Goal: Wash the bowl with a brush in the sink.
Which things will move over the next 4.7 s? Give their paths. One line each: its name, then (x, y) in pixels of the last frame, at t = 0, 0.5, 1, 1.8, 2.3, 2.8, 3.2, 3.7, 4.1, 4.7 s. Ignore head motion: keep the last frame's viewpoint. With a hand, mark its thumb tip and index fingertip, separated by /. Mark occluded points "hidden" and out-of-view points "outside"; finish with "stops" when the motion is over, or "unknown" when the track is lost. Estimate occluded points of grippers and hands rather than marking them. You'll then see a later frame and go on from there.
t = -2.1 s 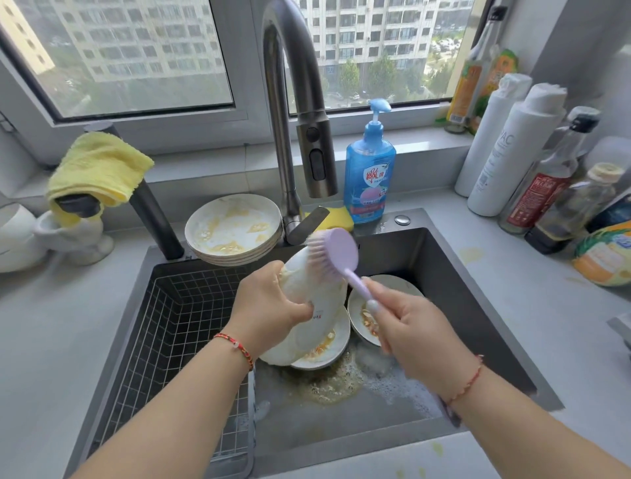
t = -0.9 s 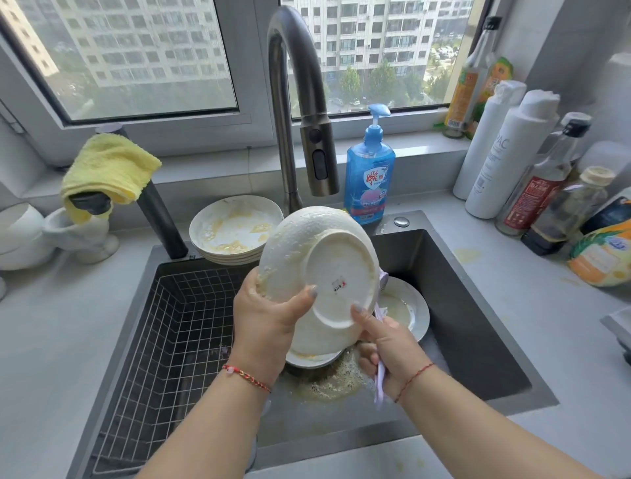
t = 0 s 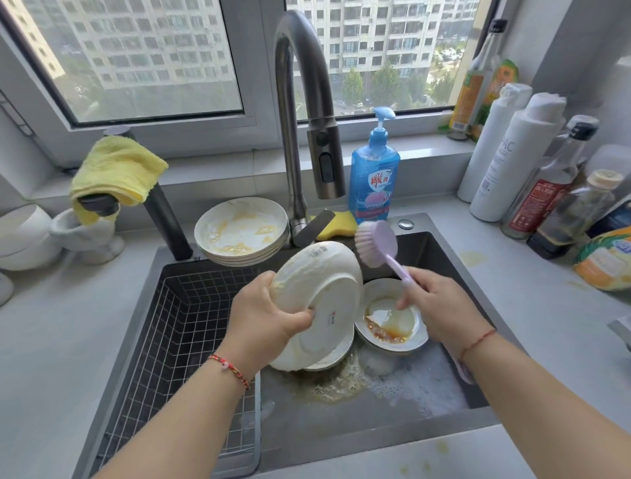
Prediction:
purple dish brush: (406, 278) (348, 303) (387, 305) (359, 334) (354, 335) (355, 327) (382, 307) (381, 339) (388, 336) (393, 331)
shallow white bowl: (315, 306) (312, 316) (307, 310) (312, 318) (303, 311) (305, 307) (301, 304) (276, 257) (251, 229) (252, 228)
left hand: (314, 310)/(293, 294) (316, 319)/(293, 305) (313, 321)/(294, 300) (311, 308)/(289, 288) (306, 304)/(285, 282) (313, 305)/(289, 275) (297, 296)/(282, 273) (273, 286)/(252, 267) (234, 261)/(221, 239) (255, 237)/(244, 233)
right hand: (402, 276)/(387, 268) (353, 313)/(328, 284) (386, 303)/(363, 296) (362, 349)/(357, 300) (363, 348)/(341, 318) (367, 337)/(339, 300) (392, 310)/(378, 280) (391, 347)/(366, 318) (399, 346)/(377, 317) (402, 342)/(386, 306)

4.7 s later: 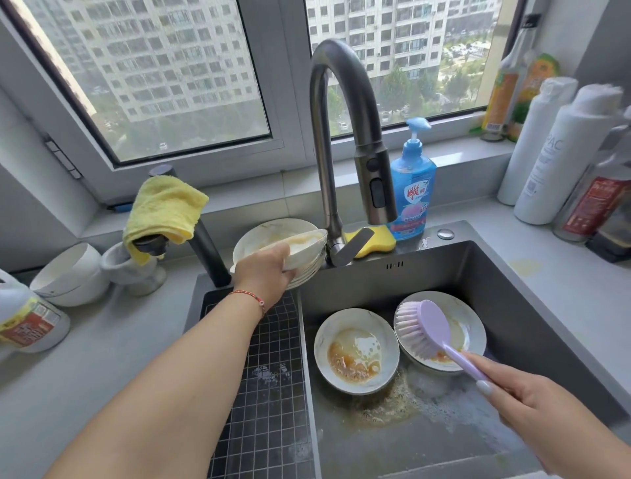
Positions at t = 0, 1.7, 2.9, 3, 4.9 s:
purple dish brush: (461, 361) (487, 348) (464, 363) (453, 365) (462, 401)
shallow white bowl: (291, 252) (278, 248) stops
shallow white bowl: (356, 351) (357, 347) (380, 339) (388, 344) (388, 358)
left hand: (295, 262)/(284, 258) (346, 389)/(348, 382) (348, 348)/(367, 350) (346, 349)/(372, 350) (329, 343)/(342, 338)
right hand: (474, 373)/(450, 334) (499, 359)/(471, 329) (477, 369)/(442, 340) (462, 364)/(436, 353) (448, 395)/(442, 396)

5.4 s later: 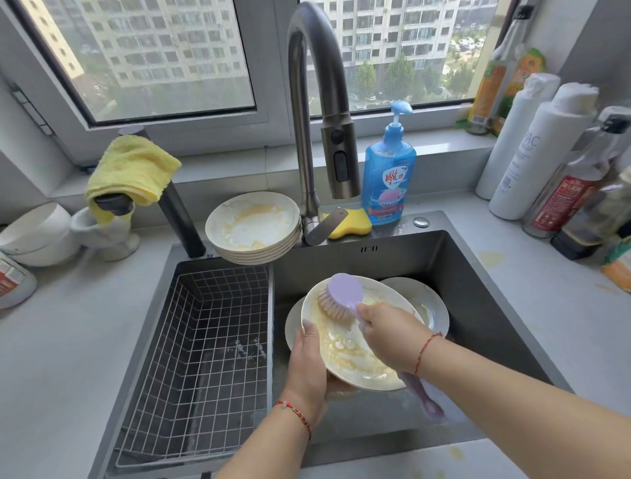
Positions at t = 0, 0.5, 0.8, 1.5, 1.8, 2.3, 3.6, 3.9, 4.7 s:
purple dish brush: (375, 331) (399, 312) (443, 365) (438, 355) (382, 360) (432, 339) (443, 327) (429, 343) (398, 325)
shallow white bowl: (361, 333) (363, 332) (355, 333) (347, 330) (354, 338) (346, 326) (374, 328) (367, 335) (340, 311)
left hand: (309, 316)/(330, 313) (308, 313)/(327, 308) (302, 311)/(317, 302) (297, 308)/(313, 300) (302, 303)/(317, 303) (300, 305)/(312, 295) (312, 308)/(329, 322) (361, 414)/(364, 386) (344, 328)/(329, 320)
right hand: (364, 318)/(345, 319) (394, 306)/(386, 298) (430, 374)/(417, 357) (417, 352)/(415, 351) (369, 350)/(349, 352) (417, 343)/(408, 334) (425, 338)/(416, 329) (414, 346)/(408, 341) (393, 327)/(374, 296)

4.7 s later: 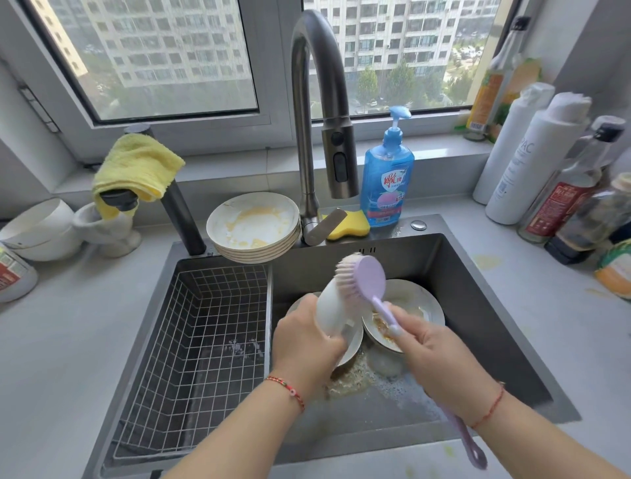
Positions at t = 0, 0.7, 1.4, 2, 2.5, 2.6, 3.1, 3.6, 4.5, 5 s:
purple dish brush: (392, 322) (398, 307) (413, 318) (405, 292) (395, 274) (403, 284) (365, 303) (364, 310) (403, 336) (399, 291)
shallow white bowl: (337, 308) (337, 323) (327, 310) (335, 309) (334, 321) (330, 315) (320, 320) (316, 327) (330, 303) (331, 331)
left hand: (340, 326)/(326, 317) (342, 324)/(322, 312) (330, 321)/(309, 307) (324, 320)/(300, 288) (333, 326)/(316, 301) (329, 321)/(312, 298) (326, 313)/(309, 298) (321, 329)/(304, 313) (329, 317)/(301, 275) (325, 334)/(308, 295)
right hand: (388, 324)/(370, 293) (392, 310)/(369, 280) (408, 323)/(397, 326) (365, 318)/(378, 291) (370, 310)/(378, 271) (381, 296)/(385, 271) (364, 316)/(341, 283) (362, 319)/(339, 287) (364, 316)/(368, 320) (365, 324)/(374, 289)

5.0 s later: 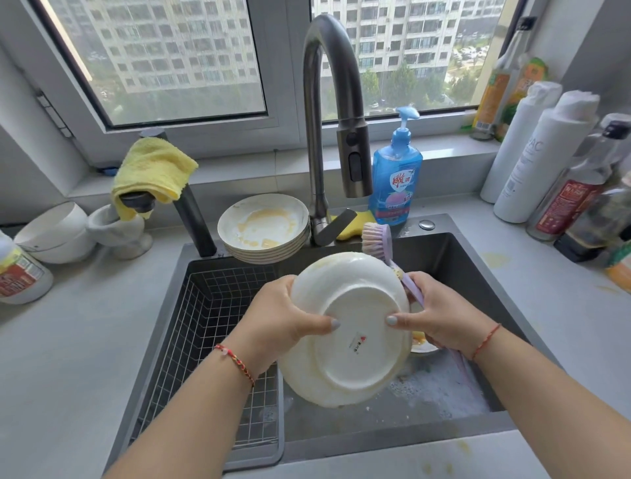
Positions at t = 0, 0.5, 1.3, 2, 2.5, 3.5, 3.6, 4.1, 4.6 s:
purple dish brush: (412, 288) (416, 297) (379, 308) (394, 307) (410, 348) (424, 281) (432, 282) (369, 309) (402, 302)
shallow white bowl: (346, 329) (331, 314) (326, 319) (339, 323) (349, 288) (349, 316) (345, 311) (333, 314) (326, 313)
left hand: (342, 331)/(322, 293) (329, 321)/(313, 305) (329, 319)/(312, 310) (341, 329)/(321, 314) (355, 304)/(327, 273) (343, 321)/(331, 290) (338, 318)/(323, 290) (335, 312)/(315, 300) (329, 322)/(310, 304)
right hand: (380, 321)/(387, 287) (414, 293)/(402, 289) (378, 320)/(355, 291) (390, 313)/(368, 286) (385, 313)/(378, 321) (388, 312)/(399, 274) (405, 290)/(408, 270) (367, 325)/(349, 285) (403, 303)/(377, 282)

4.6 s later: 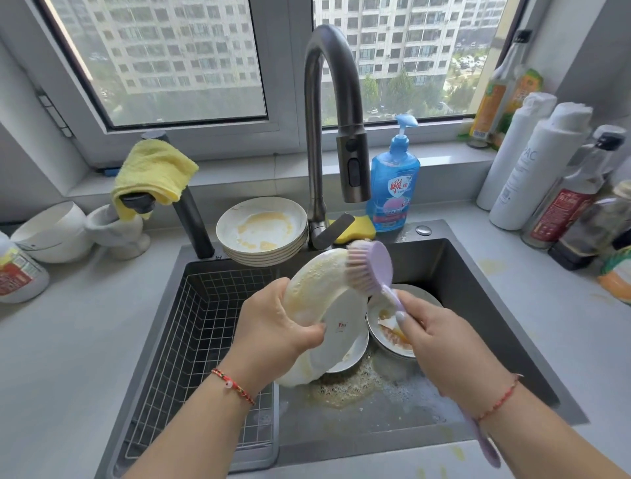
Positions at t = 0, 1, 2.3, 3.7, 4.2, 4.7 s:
purple dish brush: (398, 306) (393, 342) (369, 322) (396, 328) (398, 331) (420, 330)
shallow white bowl: (323, 316) (294, 300) (287, 278) (261, 219) stops
left hand: (326, 325)/(307, 307) (283, 292)/(270, 269) (274, 270)/(261, 254) (252, 260)/(259, 248) (260, 256)/(270, 255) (316, 288)/(321, 284)
right hand: (399, 307)/(374, 286) (397, 346)/(381, 295) (372, 331)/(356, 284) (402, 337)/(389, 302) (399, 340)/(389, 304) (421, 341)/(406, 306)

